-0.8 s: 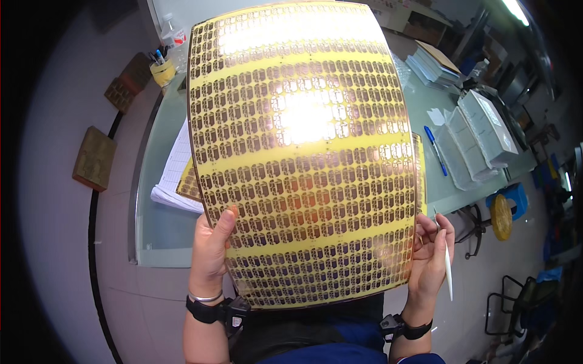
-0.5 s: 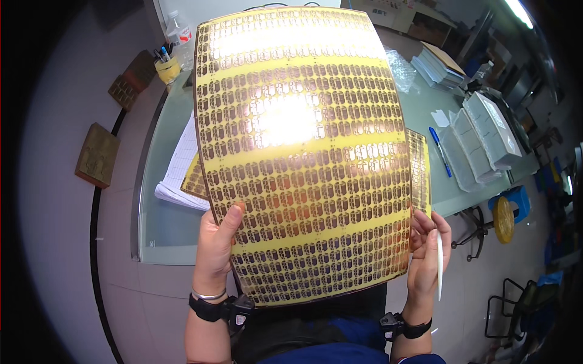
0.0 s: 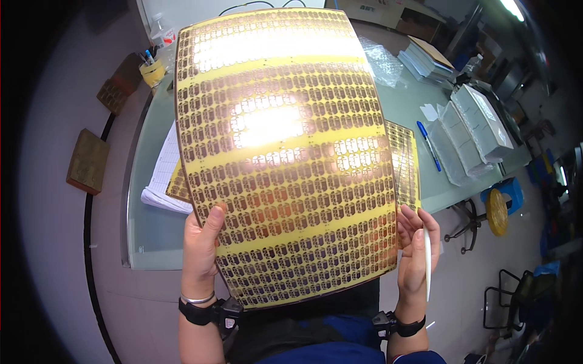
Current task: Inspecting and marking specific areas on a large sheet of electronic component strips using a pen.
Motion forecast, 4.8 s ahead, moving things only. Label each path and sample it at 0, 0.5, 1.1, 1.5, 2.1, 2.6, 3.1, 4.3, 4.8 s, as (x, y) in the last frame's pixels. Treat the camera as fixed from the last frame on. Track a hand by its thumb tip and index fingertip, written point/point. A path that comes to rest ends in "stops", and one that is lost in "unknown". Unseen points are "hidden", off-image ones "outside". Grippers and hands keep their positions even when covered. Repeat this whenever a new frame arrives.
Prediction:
yellow and copper circuit sheet: (287, 164) (306, 155) (291, 141) (317, 139) (343, 149) (342, 141) (347, 134) hidden hidden
left hand: (218, 205)/(228, 196) (210, 208)/(218, 203) (214, 220)/(226, 228) (219, 228)/(228, 246) (231, 231)/(231, 249) (232, 233)/(237, 251) (231, 233)/(241, 249) (372, 275)/(377, 272) (457, 291)/(471, 279)
right hand: (422, 229)/(419, 209) (432, 232)/(428, 212) (425, 231)/(423, 214) (422, 225)/(416, 219) (421, 230)/(413, 235) (414, 230)/(407, 227) (415, 231)/(411, 225) unknown

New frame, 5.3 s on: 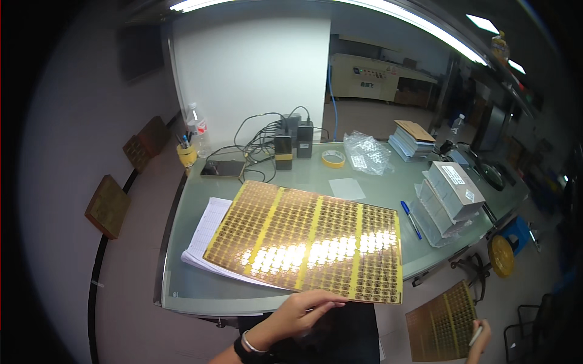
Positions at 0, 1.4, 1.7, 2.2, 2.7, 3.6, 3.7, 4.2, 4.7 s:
yellow and copper circuit sheet: (442, 326) (377, 330) (375, 334) hidden hidden hidden hidden hidden hidden
yellow and copper circuit sheet: (310, 241) (302, 244) (301, 245) (302, 245) (302, 243) (296, 242) (298, 241) (298, 243) (283, 219)
white pen: (475, 336) (384, 333) (384, 333) (389, 324) (406, 241) (393, 215) stops
left hand: (332, 305)/(344, 297) (253, 286)/(261, 283) (249, 282)/(258, 280) (250, 284)/(258, 282) (243, 280)/(250, 277) (200, 247)/(200, 251) (195, 249)/(202, 251) (187, 253)/(196, 250) (198, 277)/(196, 262)
right hand: (481, 322)/(477, 328) (381, 332)/(385, 327) (383, 328)/(385, 328) (390, 319)/(392, 309) (407, 260)/(413, 258) (379, 274)/(382, 260) (380, 273)/(384, 260) (372, 292)/(375, 273) (385, 282)/(384, 269)

